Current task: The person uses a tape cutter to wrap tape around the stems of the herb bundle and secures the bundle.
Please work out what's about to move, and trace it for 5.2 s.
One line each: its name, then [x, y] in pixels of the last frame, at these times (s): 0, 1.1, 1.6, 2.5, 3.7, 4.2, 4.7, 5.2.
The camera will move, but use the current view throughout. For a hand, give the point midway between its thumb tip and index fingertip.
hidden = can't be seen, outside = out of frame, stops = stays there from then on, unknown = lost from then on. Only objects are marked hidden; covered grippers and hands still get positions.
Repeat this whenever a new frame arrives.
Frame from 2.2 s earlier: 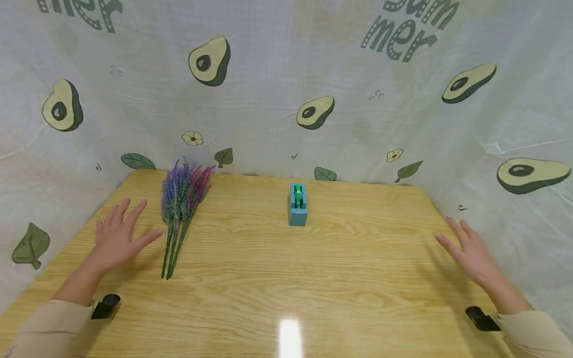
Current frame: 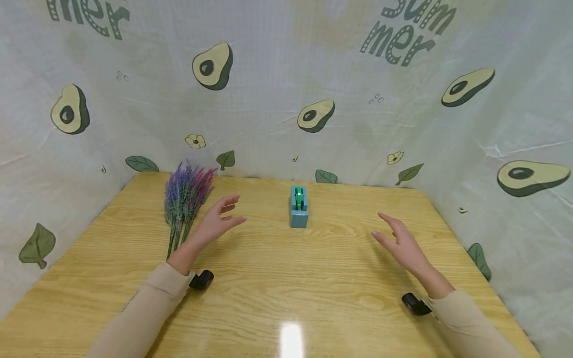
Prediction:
left hand: [241, 207] [264, 208] [271, 207] [283, 207] [296, 207] stops
right hand: [380, 225] [352, 221] [342, 220] [326, 218] [306, 212] [301, 212] stops

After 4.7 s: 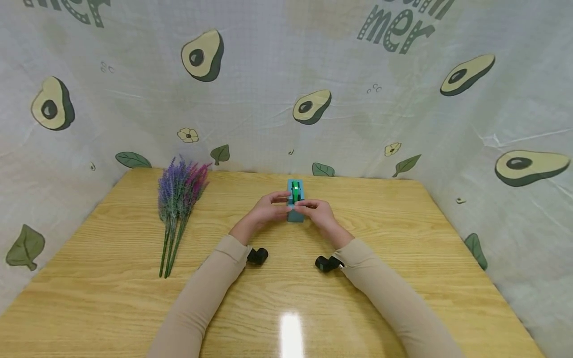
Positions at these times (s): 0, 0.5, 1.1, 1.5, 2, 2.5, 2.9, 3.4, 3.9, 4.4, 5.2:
strip of clear tape: hidden hidden hidden [297, 204] [297, 205] [297, 207] [297, 209] [298, 213] [298, 216] [298, 217] [298, 221]
right hand: [297, 207] [296, 206] [298, 204] [299, 206] [298, 208] [298, 213] [299, 218] [300, 220] [299, 226] [299, 230] [299, 236]

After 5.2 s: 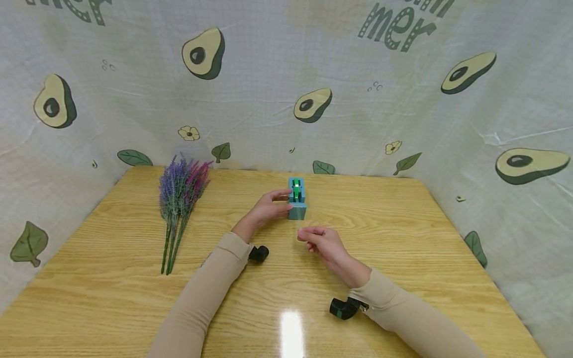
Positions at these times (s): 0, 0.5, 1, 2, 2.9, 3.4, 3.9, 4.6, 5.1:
left hand: [294, 200] [294, 199] [294, 200] [294, 199] [292, 200] [277, 201] [254, 199] [210, 205] [173, 211]
right hand: [300, 233] [300, 237] [301, 244] [302, 252] [301, 255] stops

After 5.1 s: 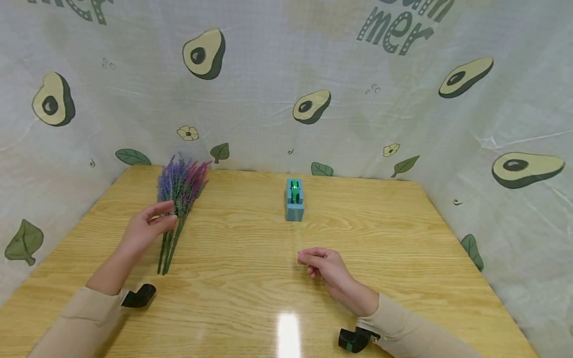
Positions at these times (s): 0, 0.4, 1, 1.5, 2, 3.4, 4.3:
bundle of purple and pink lavender stems: [178, 200] [178, 200] [181, 199] [180, 194] [198, 196] [251, 252] [317, 251]
strip of clear tape: [297, 231] [297, 230] [297, 231] [298, 229] [299, 226] [300, 212] [299, 213]
left hand: [171, 210] [167, 226] [165, 234] [155, 223] [159, 229] [195, 261] [271, 251]
right hand: [299, 260] [299, 259] [300, 258] [301, 256] [304, 248] [306, 220] [306, 220]

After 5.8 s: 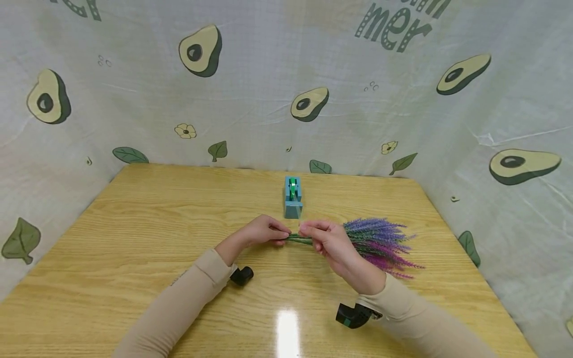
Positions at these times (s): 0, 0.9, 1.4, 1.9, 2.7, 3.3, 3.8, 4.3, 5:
bundle of purple and pink lavender stems: [355, 243] [353, 244] [355, 237] [358, 231] [359, 232] [364, 230] [361, 233] [361, 235] [363, 239]
strip of clear tape: [297, 218] [296, 221] [295, 227] [295, 230] [295, 232] [295, 233] hidden hidden hidden
right hand: [302, 228] [299, 239] [297, 245] [296, 251] [299, 254] [302, 232] [299, 239] stops

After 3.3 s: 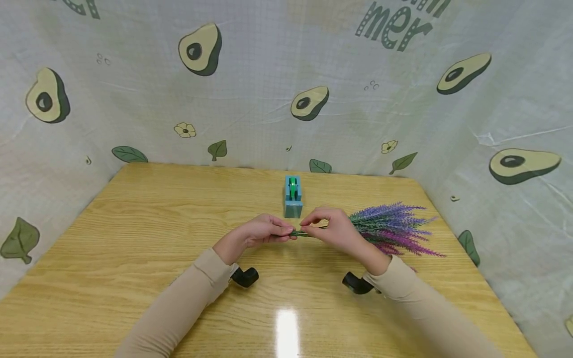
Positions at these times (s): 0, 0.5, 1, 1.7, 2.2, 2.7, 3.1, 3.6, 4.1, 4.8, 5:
right hand: [302, 232] [299, 239] [299, 240] [301, 240] [309, 243] [305, 241] [306, 240] [307, 235] stops

